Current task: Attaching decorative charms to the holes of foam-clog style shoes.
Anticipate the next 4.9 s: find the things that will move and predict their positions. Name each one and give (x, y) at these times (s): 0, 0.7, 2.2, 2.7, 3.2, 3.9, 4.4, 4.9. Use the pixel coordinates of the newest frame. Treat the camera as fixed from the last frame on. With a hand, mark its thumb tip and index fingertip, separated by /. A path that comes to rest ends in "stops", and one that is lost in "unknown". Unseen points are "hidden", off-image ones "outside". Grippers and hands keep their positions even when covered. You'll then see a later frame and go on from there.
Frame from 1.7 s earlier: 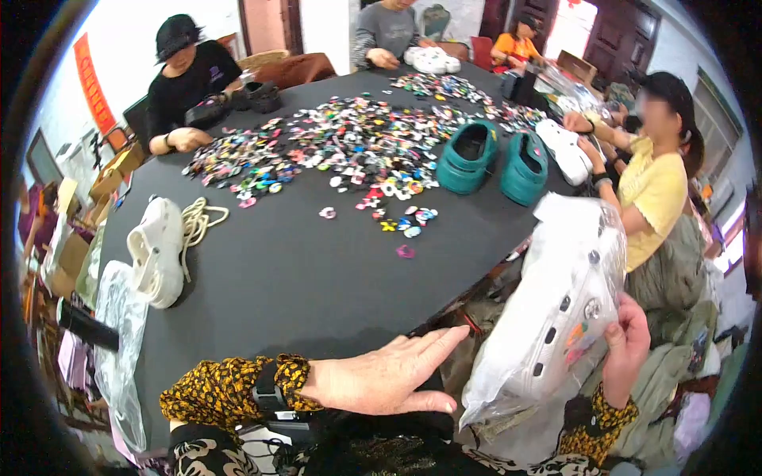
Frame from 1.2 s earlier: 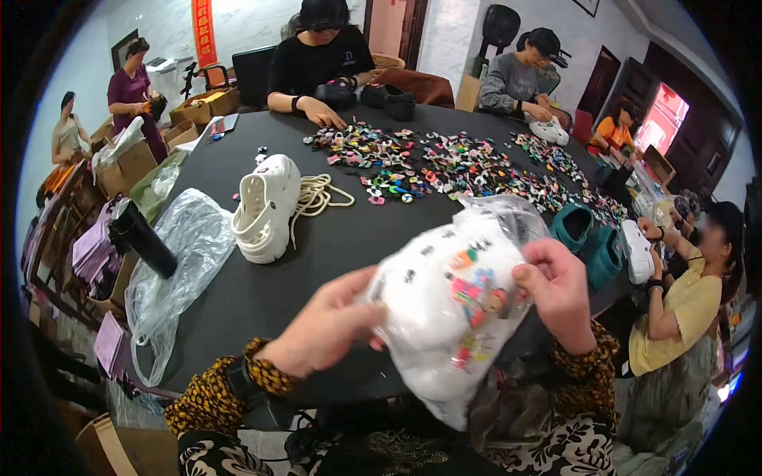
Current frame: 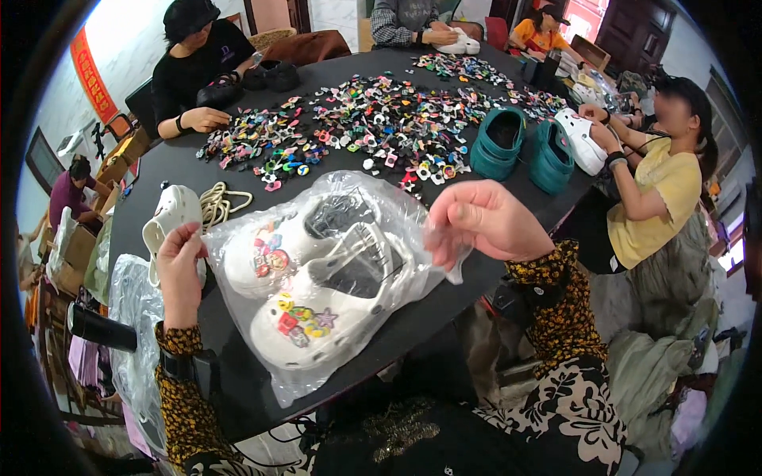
clear plastic slipper bag: (327, 283) (318, 281) (302, 280) (303, 275) (313, 267) (246, 286) (253, 278) (232, 302)
white clog with smiley and star charms: (333, 303) (325, 311) (306, 311) (320, 324) (343, 370) (362, 276) (359, 289) (421, 269)
white clog with carrot and flower charms: (292, 244) (280, 240) (274, 240) (273, 246) (265, 276) (341, 172) (355, 199) (427, 195)
left hand: (195, 237)/(199, 224) (238, 310)/(240, 326) (239, 310)/(253, 318) (207, 280)/(221, 283) (205, 274)/(223, 261) (156, 246)/(170, 241) (144, 260)/(154, 254) (123, 308)/(119, 297)
right hand: (452, 206)/(437, 228) (357, 242)/(345, 215) (329, 239)/(330, 232) (332, 248)/(329, 235) (338, 256)/(341, 236) (432, 202)/(428, 192) (461, 205)/(449, 195) (510, 203)/(499, 189)

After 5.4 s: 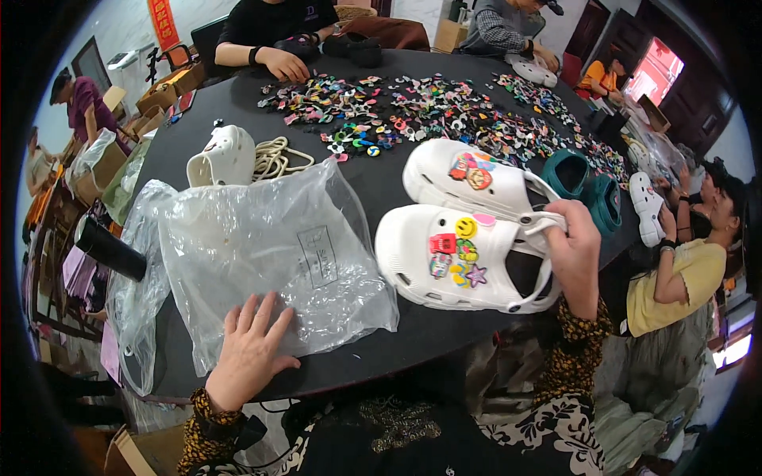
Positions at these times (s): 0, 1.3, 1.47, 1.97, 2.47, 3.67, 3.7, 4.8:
clear plastic slipper bag: (276, 262) (290, 178) (347, 181) (442, 190) (436, 239) (404, 255) (408, 257) (433, 237)
white clog with smiley and star charms: (464, 258) (381, 292) (381, 292) (381, 292) (381, 292) hidden hidden hidden
white clog with carrot and flower charms: (479, 184) (368, 175) stops
left hand: (292, 363)/(289, 312) (168, 250)/(171, 202) (234, 250)/(231, 187) (349, 315)/(366, 240) (299, 331)/(335, 302) (252, 160)/(263, 152) (252, 161)/(264, 152) (287, 198)/(297, 202)
right hand: (553, 224)/(552, 211) (440, 236)/(450, 195) (434, 284)/(428, 206) (535, 214)/(532, 176) (560, 273)/(560, 230) (547, 196)/(513, 190) (553, 183)/(516, 180) (568, 166)/(562, 165)

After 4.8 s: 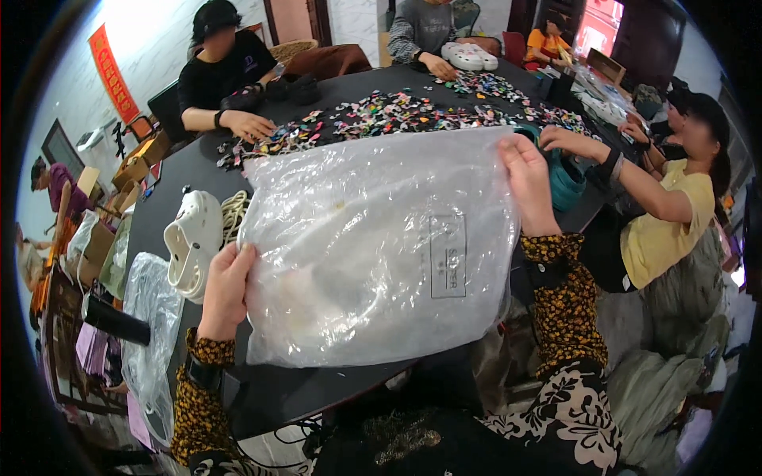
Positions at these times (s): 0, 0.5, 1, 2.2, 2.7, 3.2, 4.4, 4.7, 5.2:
clear plastic slipper bag: (381, 248) (360, 255) (358, 256) (392, 277) (388, 285) (369, 289) hidden hidden hidden
white fabric sheet: hidden hidden hidden hidden hidden hidden (332, 263) (333, 253) (445, 140)
left hand: (250, 245)/(261, 246) (237, 248)/(248, 249) (234, 262)/(243, 250) (318, 343)/(322, 323) (289, 362)/(299, 353) (272, 324)/(269, 293) (241, 300)/(238, 278) (224, 271)/(222, 243) (356, 288)/(359, 231)
right hand: (501, 142)/(494, 143) (534, 202)/(465, 201) (478, 249)/(467, 235) (495, 211)/(479, 200) (478, 248)/(477, 238) (461, 213)/(457, 212) (414, 204)/(402, 216) (420, 203)/(408, 199) (545, 169)/(525, 161)

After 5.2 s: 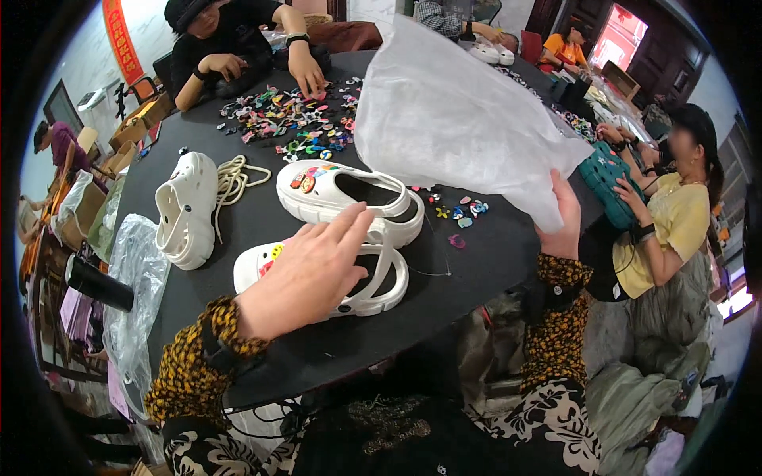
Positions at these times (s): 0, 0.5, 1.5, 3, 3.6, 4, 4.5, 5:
white clog with smiley and star charms: (327, 281) (335, 282) (186, 221) (293, 291) (302, 257) (297, 219) (299, 210) (299, 210)
white clog with carrot and flower charms: (349, 199) (356, 199) (181, 110) (373, 251) (370, 257) (351, 265) (357, 269) (345, 262)
white fabric sheet: (458, 125) (473, 148) (324, 152) (374, 291) stops
left hand: (352, 267)/(362, 207) (367, 229)/(367, 222) (126, 161)/(135, 145) (275, 311)/(249, 255) (278, 269)/(287, 209) (263, 204)/(284, 181) (320, 262)/(310, 248) (297, 248)/(308, 236)
right hand: (556, 169)/(537, 158) (551, 204)/(534, 188) (389, 169)/(371, 149) (410, 223)/(409, 197) (410, 242)/(410, 214) (419, 281)/(415, 251) (376, 188)/(363, 187) (359, 199)/(347, 196)

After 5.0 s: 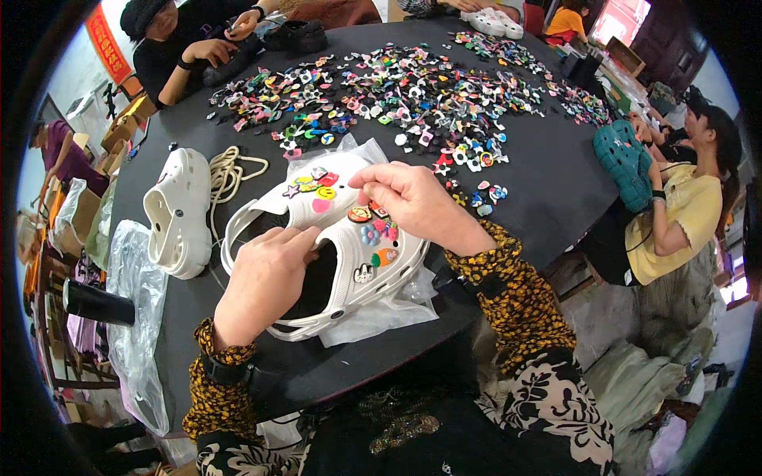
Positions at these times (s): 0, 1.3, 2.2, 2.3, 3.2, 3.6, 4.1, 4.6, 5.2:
white clog with carrot and flower charms: (357, 264) (367, 272) (372, 271) (372, 270) (360, 260) (361, 270) (358, 267) (355, 271) (359, 263)
red and tan cartoon charm: (360, 214) hidden hidden hidden (422, 141) hidden hidden hidden hidden
blue flower charm: (369, 234) (369, 234) (369, 234) (369, 234) (369, 234) hidden hidden hidden (425, 142)
left hand: (302, 253)/(313, 237) (321, 261)/(333, 237) (316, 262)/(333, 234) (318, 261)/(332, 233) (309, 249)/(310, 235) (317, 250)/(318, 235) (312, 245)/(318, 230) (315, 243)/(316, 236) (313, 235)/(314, 218)
right hand: (369, 191)/(355, 188) (346, 201)/(353, 196) (341, 205)/(363, 208) (341, 207)/(366, 211) (420, 149)/(421, 162) (356, 222)/(368, 212) (342, 212)/(367, 211) (352, 215)/(381, 221) (427, 140)/(438, 161)

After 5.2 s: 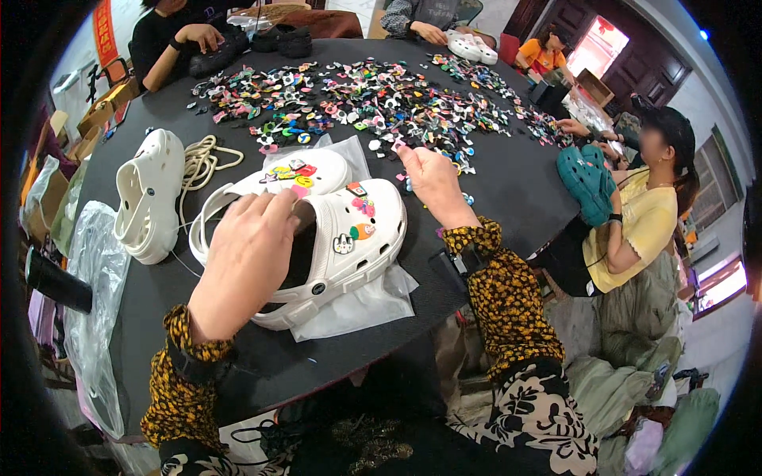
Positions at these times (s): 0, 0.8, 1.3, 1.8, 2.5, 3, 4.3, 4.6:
pink flower charm: (363, 206) hidden hidden hidden (402, 158) hidden hidden hidden
left hand: (289, 218)/(292, 202) (331, 249)/(311, 251) (332, 249)/(312, 252) (330, 247)/(312, 252) (327, 245)/(308, 251) stops
right hand: (403, 143)/(410, 166) (330, 204)/(351, 200) (329, 210)/(356, 206) (335, 205)/(369, 208) (397, 163)/(407, 174) (335, 220)/(355, 214) (339, 229)/(364, 233) (338, 237)/(363, 242)

